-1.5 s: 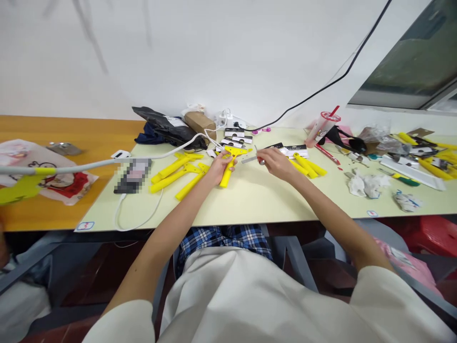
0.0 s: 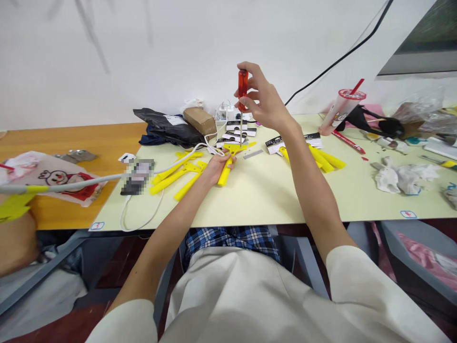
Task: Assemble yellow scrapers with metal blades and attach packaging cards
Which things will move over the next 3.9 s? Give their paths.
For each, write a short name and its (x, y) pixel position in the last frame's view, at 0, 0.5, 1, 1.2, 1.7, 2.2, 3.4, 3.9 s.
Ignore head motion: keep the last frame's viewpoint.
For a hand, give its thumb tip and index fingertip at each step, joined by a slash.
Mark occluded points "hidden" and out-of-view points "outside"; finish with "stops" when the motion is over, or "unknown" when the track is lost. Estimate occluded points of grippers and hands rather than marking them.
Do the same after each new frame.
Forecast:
red-handled screwdriver: (242, 105) (241, 106) (235, 112) (232, 113) (235, 109) (242, 103) (243, 105) (241, 109)
right hand: (236, 101)/(237, 72) (234, 101)/(235, 74) (228, 111)/(225, 83) (225, 115)/(221, 87) (229, 109)/(230, 82) (237, 102)/(238, 67) (237, 103)/(239, 74) (232, 108)/(235, 83)

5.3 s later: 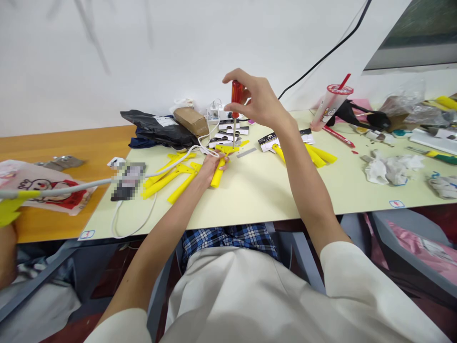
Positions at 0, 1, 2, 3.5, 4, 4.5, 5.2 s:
yellow scraper: (221, 167) (221, 166) (220, 167) (220, 166) (208, 157) (206, 157) (213, 161)
red-handled screwdriver: (235, 112) (236, 113) (236, 114) (234, 113) (227, 111) (228, 124) (234, 104)
left hand: (228, 156)/(219, 151) (228, 155)/(218, 152) (226, 157)/(218, 151) (226, 156)/(217, 152) (211, 141)/(205, 144) (207, 142)/(201, 142) (219, 151)/(211, 146)
right hand: (225, 107)/(223, 86) (226, 108)/(222, 89) (227, 112)/(225, 92) (224, 116)/(228, 97) (220, 110)/(220, 84) (223, 124)/(221, 108) (231, 101)/(231, 76)

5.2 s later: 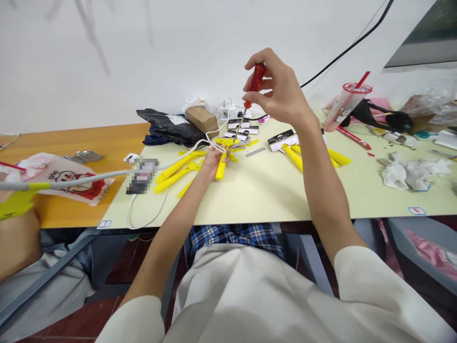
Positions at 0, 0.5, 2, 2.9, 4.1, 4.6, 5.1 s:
yellow scraper: (223, 159) (229, 165) stops
red-handled screwdriver: (248, 103) (246, 104) (243, 111) (242, 113) (235, 111) stops
left hand: (229, 149)/(221, 145) (237, 154)/(232, 148) (239, 157)/(232, 150) (237, 157)/(232, 151) (235, 155)/(231, 149) stops
right hand: (245, 101)/(246, 75) (242, 103)/(245, 78) (238, 116)/(239, 87) (235, 112)/(232, 87) (232, 112)/(224, 84) (233, 106)/(228, 87) (234, 108)/(227, 80)

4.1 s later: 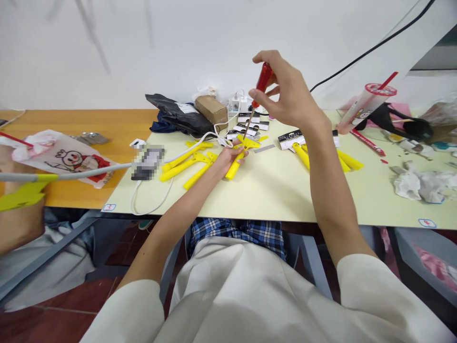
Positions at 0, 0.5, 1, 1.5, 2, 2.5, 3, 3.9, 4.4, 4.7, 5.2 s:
red-handled screwdriver: (256, 101) (257, 100) (257, 101) (258, 98) (258, 100) (260, 104) (264, 103) (266, 100) (264, 103) (266, 101) (261, 107)
right hand: (252, 102)/(248, 70) (253, 96)/(251, 74) (254, 98)/(250, 66) (255, 97)/(252, 63) (253, 99)/(249, 67) (253, 99)/(252, 73) (256, 105)/(257, 73) (261, 99)/(259, 56) (258, 105)/(256, 58) (257, 93)/(257, 57) (264, 110)/(251, 78)

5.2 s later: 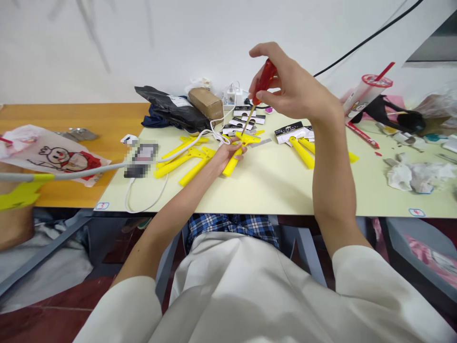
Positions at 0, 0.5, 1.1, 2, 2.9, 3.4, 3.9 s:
red-handled screwdriver: (257, 98) (258, 95) (255, 96) (250, 99) (255, 99) (273, 92) (354, 53)
right hand: (261, 101)/(246, 66) (249, 105)/(244, 67) (251, 99)/(248, 65) (243, 105)/(245, 76) (250, 102)/(251, 70) (250, 94)/(258, 71) (322, 29)/outside

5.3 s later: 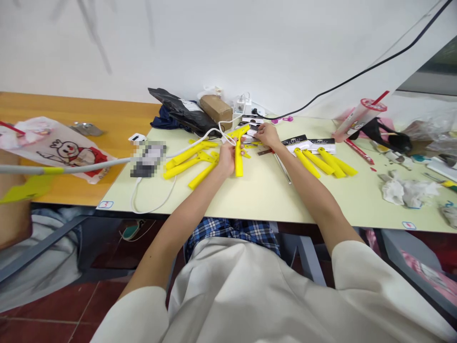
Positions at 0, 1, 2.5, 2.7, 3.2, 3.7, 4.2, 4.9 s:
yellow scraper: (239, 151) (255, 148) (270, 155) (276, 158) (269, 155) (274, 164) (274, 163) (297, 164)
red-handled screwdriver: (280, 164) (280, 164) (280, 164) (280, 164) (280, 158) (279, 153) (279, 149) (335, 121)
black and white packaging card: (251, 132) (286, 121) (278, 132) (278, 132) (267, 130) (261, 146) (261, 147) (292, 146)
left hand: (238, 138)/(236, 138) (258, 137)/(254, 137) (275, 130)/(275, 122) (269, 119)/(270, 128) (266, 132)/(255, 117) (260, 149)/(255, 143) (256, 149)/(256, 143) (281, 147)/(281, 145)
right hand: (255, 136)/(257, 131) (288, 138)/(285, 137) (287, 134)/(288, 140) (285, 134)/(290, 141) (275, 140)/(267, 145) (266, 145)/(271, 150) (276, 153)/(280, 151) (348, 121)/(349, 123)

